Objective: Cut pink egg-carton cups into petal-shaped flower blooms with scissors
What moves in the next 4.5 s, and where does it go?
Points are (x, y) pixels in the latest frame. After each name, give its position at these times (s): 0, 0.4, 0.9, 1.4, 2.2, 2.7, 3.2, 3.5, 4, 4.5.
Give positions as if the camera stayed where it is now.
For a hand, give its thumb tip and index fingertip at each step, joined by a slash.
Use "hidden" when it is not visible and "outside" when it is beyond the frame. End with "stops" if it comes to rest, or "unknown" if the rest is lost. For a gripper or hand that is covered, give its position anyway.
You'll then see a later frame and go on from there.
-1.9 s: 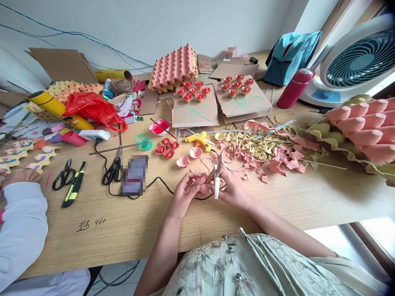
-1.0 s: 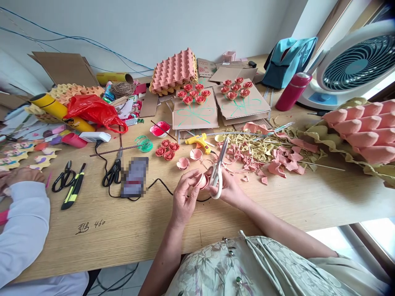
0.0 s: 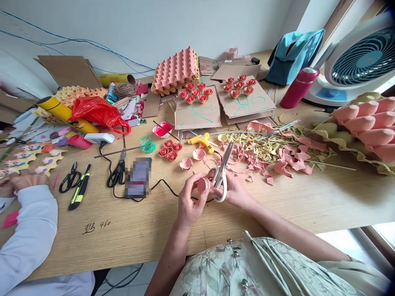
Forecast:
pink egg-carton cup: (204, 185) (204, 183) (208, 178) (206, 181) (201, 179) (196, 182) (199, 183) (201, 181) (198, 182) (204, 183)
left hand: (207, 189)/(204, 175) (208, 188)/(207, 173) (204, 186)/(209, 174) (206, 187)/(210, 172) (203, 184)/(201, 173) (190, 181)/(195, 178) (193, 183)/(200, 178) (205, 184)/(199, 174) (192, 180)/(198, 176) (199, 177)/(204, 175)
right hand: (209, 194)/(209, 177) (209, 191)/(212, 177) (213, 179)/(212, 176) (212, 182)/(211, 179) (214, 179)/(212, 175) (215, 180)/(218, 173) (214, 185)/(217, 177) (214, 182)/(217, 174) (213, 183)/(215, 174) (209, 187)/(214, 182)

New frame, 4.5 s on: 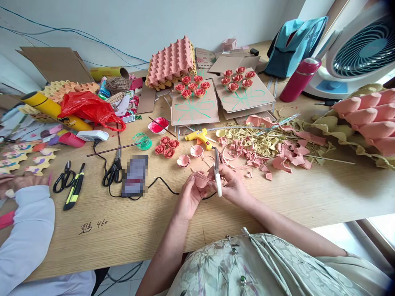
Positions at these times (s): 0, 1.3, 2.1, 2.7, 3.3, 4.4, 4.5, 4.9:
white-handled scissors: (217, 173) (211, 181) (212, 191) (215, 179) (215, 174) (214, 168) stops
pink egg-carton cup: (202, 180) (189, 175) (181, 179) (184, 175) (190, 177) (202, 181) stops
left hand: (196, 175)/(202, 172) (188, 177)/(188, 171) (173, 180)/(185, 171) (190, 178)/(186, 169) (196, 181)/(187, 169) (207, 191)/(201, 175) (205, 189)/(200, 175) (204, 189)/(201, 173)
right hand: (207, 185)/(212, 179) (210, 192)/(215, 185) (208, 198)/(212, 204) (210, 186)/(215, 191) (213, 179)/(215, 186) (206, 192)/(209, 180) stops

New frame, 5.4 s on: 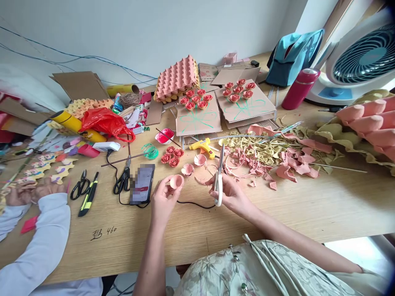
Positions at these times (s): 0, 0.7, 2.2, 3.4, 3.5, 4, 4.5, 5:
white-handled scissors: (219, 178) (219, 179) (217, 180) (198, 181) (197, 181) (200, 178) (210, 174) (215, 170)
pink egg-carton cup: (177, 182) (172, 179) (176, 189) (183, 196) (180, 195) (186, 203) (183, 194) (189, 186)
pink egg-carton cup: hidden hidden hidden hidden (189, 194) (180, 188) stops
left hand: (183, 188)/(175, 179) (167, 181)/(163, 172) (178, 193)/(175, 184) (182, 202)/(181, 191) (181, 202)/(180, 191) (183, 209)/(183, 195) (185, 200)/(181, 189) (185, 191)/(189, 182)
right hand: (209, 195)/(211, 185) (209, 196)/(210, 189) (209, 198)/(210, 191) (185, 200)/(192, 190) (184, 200)/(191, 190) (186, 194)/(194, 186) (197, 187)/(203, 181) (202, 184)/(206, 177)

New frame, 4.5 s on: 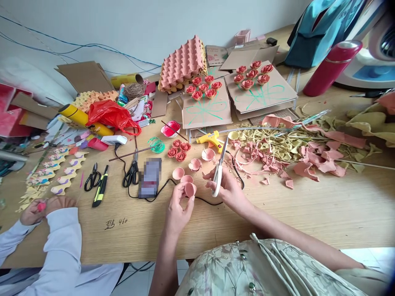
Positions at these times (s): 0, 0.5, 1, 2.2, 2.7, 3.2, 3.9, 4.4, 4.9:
white-handled scissors: (219, 170) (225, 166) (245, 157) (223, 186) (219, 190) stops
pink egg-carton cup: (190, 190) (197, 183) (223, 169) (194, 160) (193, 160) (198, 162) stops
left hand: (192, 196)/(189, 184) (193, 188)/(197, 178) (215, 169)/(219, 173) (190, 168)/(194, 166) (190, 167)/(193, 166) (194, 169)/(198, 165) (193, 170)/(198, 173) (194, 171)/(198, 174) (195, 170)/(200, 171)
right hand: (206, 183)/(211, 177) (211, 182)/(215, 173) (231, 170)/(233, 163) (217, 193)/(225, 196) (213, 199)/(221, 201) (215, 197)/(222, 201) (215, 198)/(221, 201) (218, 197)/(223, 202) (217, 195)/(226, 201)

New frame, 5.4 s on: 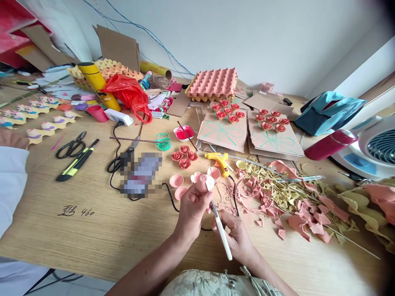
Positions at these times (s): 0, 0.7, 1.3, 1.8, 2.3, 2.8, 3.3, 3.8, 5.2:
white-handled scissors: (217, 220) (216, 216) (214, 224) (227, 231) (237, 194) (245, 195) (247, 195) (230, 202) (217, 216)
pink egg-carton cup: (207, 183) (207, 178) (201, 176) (189, 173) (213, 204) (228, 201) (228, 198) (211, 180) (207, 179)
left hand: (215, 192)/(208, 195) (206, 186)/(204, 187) (200, 180)/(197, 185) (188, 175)/(185, 182) (217, 194)/(214, 185) (227, 208)/(226, 204) (228, 208)/(227, 207) (211, 190)/(208, 188) (206, 188)/(205, 186)
right hand: (213, 224)/(219, 233) (211, 223)/(215, 231) (217, 231)/(208, 242) (241, 226)/(228, 257) (223, 211)/(225, 202) (237, 205)/(234, 195) (238, 204)/(235, 194) (224, 211)/(222, 213) (211, 224)/(214, 224)

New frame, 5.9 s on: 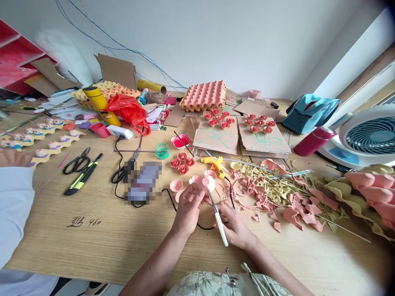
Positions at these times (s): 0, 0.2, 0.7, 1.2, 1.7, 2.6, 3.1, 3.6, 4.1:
pink egg-carton cup: (209, 183) (209, 183) (208, 184) (208, 182) (205, 184) (195, 179) (197, 181) (201, 185) (204, 185)
left hand: (204, 191)/(205, 192) (204, 191)/(204, 192) (205, 190)/(204, 191) (212, 194)/(209, 191) (212, 193)/(208, 188) (191, 185)/(193, 186) (189, 182)/(191, 188) (193, 185)/(200, 182) (200, 190)/(200, 190)
right hand: (213, 220)/(216, 221) (213, 221)/(217, 222) (215, 219)/(220, 225) (215, 219)/(220, 226) (215, 219)/(221, 228) (212, 225)/(214, 226) (211, 228)/(212, 227) (212, 222)/(216, 226) (214, 219)/(219, 223)

